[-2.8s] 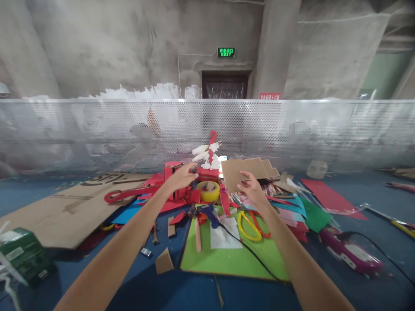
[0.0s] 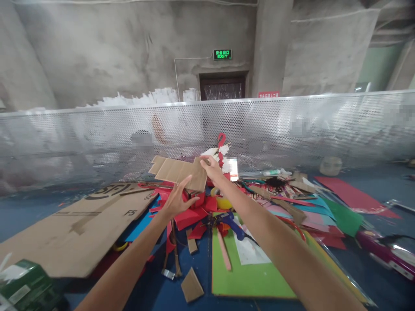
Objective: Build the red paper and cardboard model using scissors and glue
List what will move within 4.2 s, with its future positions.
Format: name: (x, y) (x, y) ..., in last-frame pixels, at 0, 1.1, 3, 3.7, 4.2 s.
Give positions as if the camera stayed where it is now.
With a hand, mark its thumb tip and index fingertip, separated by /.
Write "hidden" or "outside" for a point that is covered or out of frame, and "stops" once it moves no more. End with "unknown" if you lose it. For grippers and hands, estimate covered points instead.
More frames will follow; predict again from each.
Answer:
stepped brown cardboard piece: (180, 172) (178, 173) hidden (220, 180) (223, 180)
left hand: (196, 197)/(190, 177) (195, 194)/(193, 179) (196, 190)/(191, 169) (196, 191)/(196, 172) (197, 189)/(198, 171)

